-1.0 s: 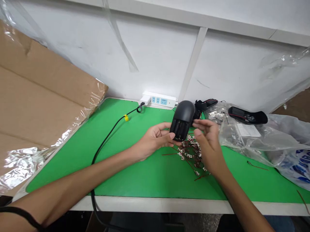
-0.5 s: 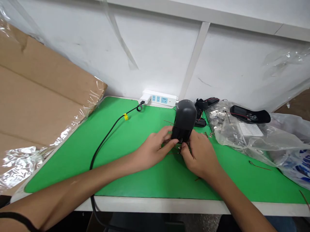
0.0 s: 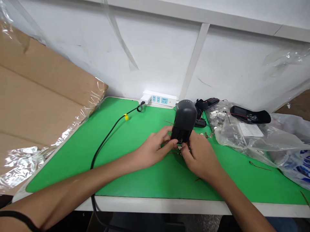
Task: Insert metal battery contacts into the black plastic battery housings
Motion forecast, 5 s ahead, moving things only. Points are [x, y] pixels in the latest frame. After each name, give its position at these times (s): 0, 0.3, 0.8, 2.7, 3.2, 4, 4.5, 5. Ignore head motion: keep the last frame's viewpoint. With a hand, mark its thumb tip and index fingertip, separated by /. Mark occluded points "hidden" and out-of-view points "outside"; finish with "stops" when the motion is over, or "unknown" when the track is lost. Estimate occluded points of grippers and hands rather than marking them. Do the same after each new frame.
black plastic battery housing: [200, 123] [200, 123] [200, 123] [200, 123] [189, 114] [196, 107] [180, 115] [175, 112]
right hand: [184, 144]/[183, 144] [183, 143]/[180, 143] [182, 140]/[180, 143] [196, 127]/[200, 117] [188, 122]/[186, 123] [196, 106]/[188, 107] [186, 114]/[183, 120] [178, 134]/[176, 134]

